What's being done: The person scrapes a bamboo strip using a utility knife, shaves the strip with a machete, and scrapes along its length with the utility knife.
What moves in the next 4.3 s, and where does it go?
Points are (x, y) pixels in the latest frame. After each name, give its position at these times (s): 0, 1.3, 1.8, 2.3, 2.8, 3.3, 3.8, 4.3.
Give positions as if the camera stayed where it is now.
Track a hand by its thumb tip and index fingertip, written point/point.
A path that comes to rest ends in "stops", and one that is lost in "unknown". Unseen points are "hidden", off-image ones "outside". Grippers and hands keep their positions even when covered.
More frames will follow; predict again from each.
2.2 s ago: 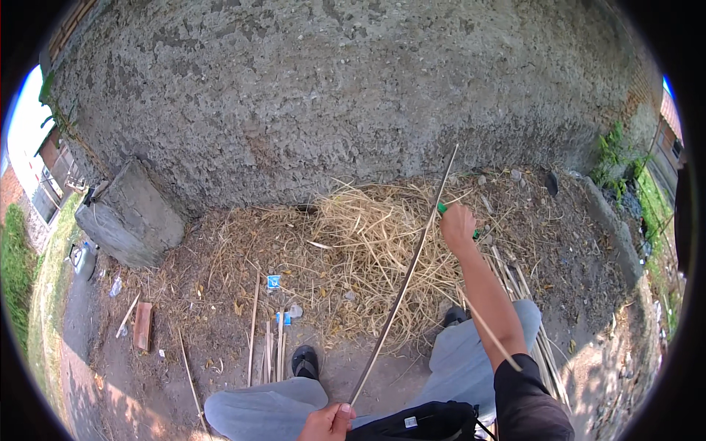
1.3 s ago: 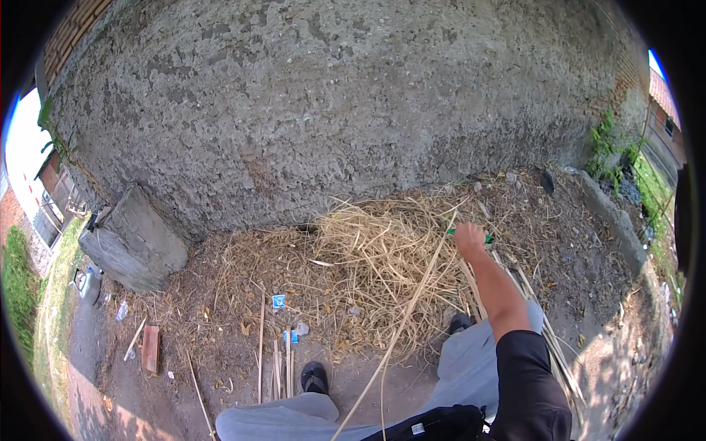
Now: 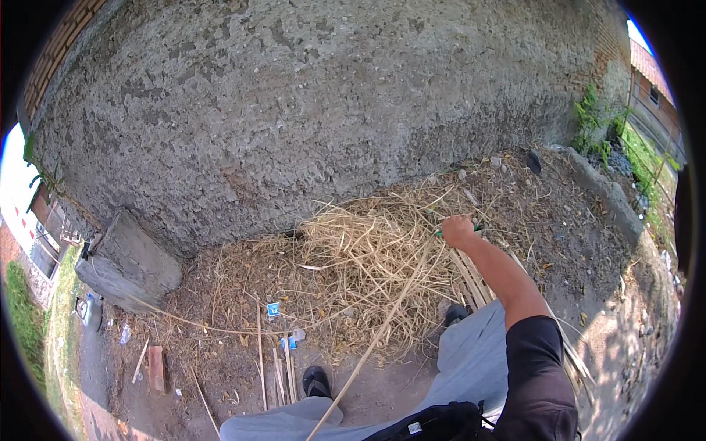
long bamboo strip: (351, 379) (379, 388) (352, 393) (313, 389) (303, 346) (320, 332) (328, 330) (341, 314)
green utility knife: (456, 230) (451, 239) (412, 243) (440, 218) (428, 281) (444, 281) (450, 275) (438, 276)
left hand: outside outside outside outside (258, 392)/(266, 402) (288, 348)/(287, 345) (298, 354)/(288, 351) (302, 343)/(292, 339)
right hand: (452, 234)/(452, 232) (445, 247)/(447, 248) (406, 249)/(407, 248) (436, 224)/(443, 221) (407, 271)/(404, 278) (431, 261)/(429, 267) (440, 257)/(440, 266) (427, 254)/(421, 256)

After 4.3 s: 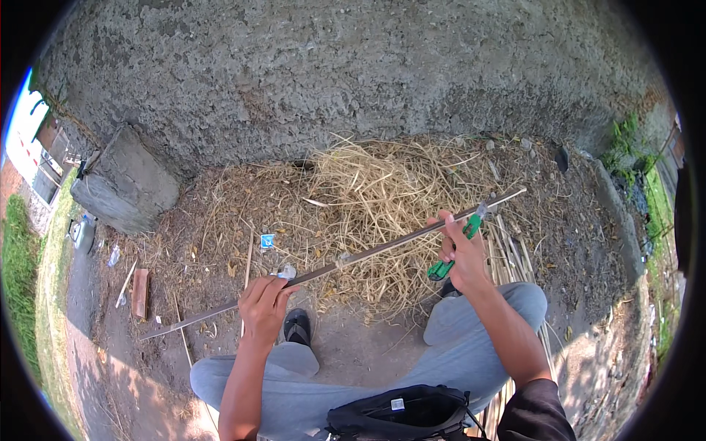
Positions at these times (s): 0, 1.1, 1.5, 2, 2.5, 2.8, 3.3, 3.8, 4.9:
long bamboo strip: (343, 262) (354, 261) (362, 261) (360, 263) (366, 255) (355, 249) (339, 247) (317, 265) (349, 264)
green utility knife: (457, 244) (423, 252) (426, 253) (425, 248) (441, 239) (434, 234) (426, 231) (441, 222) (387, 267)
left hand: (293, 288)/(283, 283) (358, 269)/(359, 263) (355, 270)/(355, 268) (344, 268)/(348, 267) (281, 244)/(254, 223) (326, 276)/(313, 248) (298, 270)/(292, 257) (291, 294)/(283, 290) (339, 311)/(347, 313)
right hand: (452, 216)/(443, 217) (414, 227)/(405, 235) (414, 226)/(404, 241) (418, 221)/(409, 233) (444, 205)/(433, 214) (439, 202)/(426, 210) (423, 202)/(406, 208) (426, 195)/(429, 199) (383, 271)/(380, 252)

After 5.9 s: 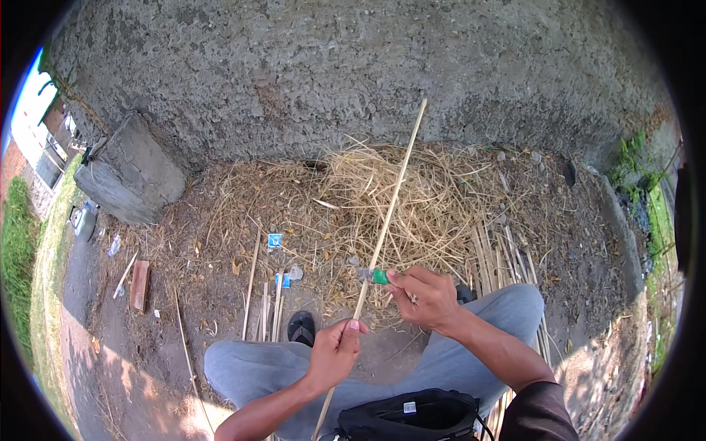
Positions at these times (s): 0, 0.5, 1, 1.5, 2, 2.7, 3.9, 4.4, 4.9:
long bamboo strip: (367, 279) (366, 277) (375, 285) (372, 271) (369, 275) (366, 269) (360, 296) (368, 355) (312, 362)
green utility knife: (395, 280) (393, 288) (420, 251) (398, 287) (402, 273) (393, 282) (407, 233) (479, 207) (454, 238)
left hand: (355, 327)/(363, 337) (350, 326)/(356, 327) (355, 334)/(360, 327) (355, 330)/(359, 322) (356, 331)/(361, 323) (353, 327)/(359, 320) (349, 358)/(357, 358) (319, 427)/outside (295, 402)/(292, 394)
right hand: (394, 281)/(396, 270) (388, 296)/(390, 287) (411, 256)/(415, 249) (391, 294)/(395, 287) (396, 278)/(399, 269) (393, 278)/(394, 270) (418, 227)/(421, 222) (472, 206)/(474, 203) (450, 215)/(440, 226)

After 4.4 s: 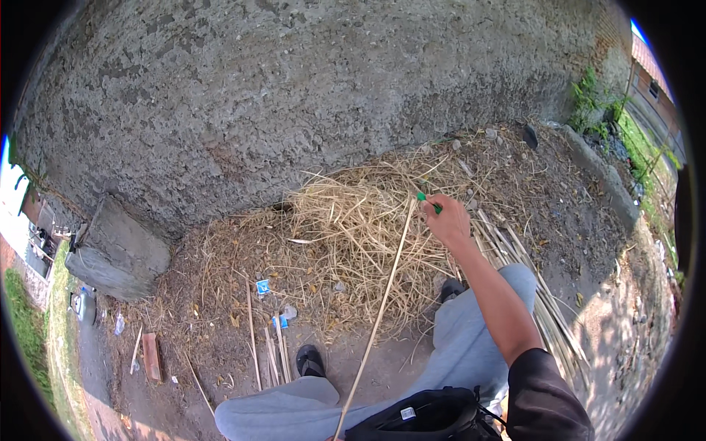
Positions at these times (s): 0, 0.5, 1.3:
long bamboo strip: (361, 370) (311, 389) (321, 372)
green utility knife: (431, 204) (410, 242) (391, 265)
left hand: outside (305, 428)/(302, 422) (307, 411)/(302, 402)
right hand: (423, 206)/(425, 202) (400, 222)/(395, 235) (369, 280)/(376, 288)

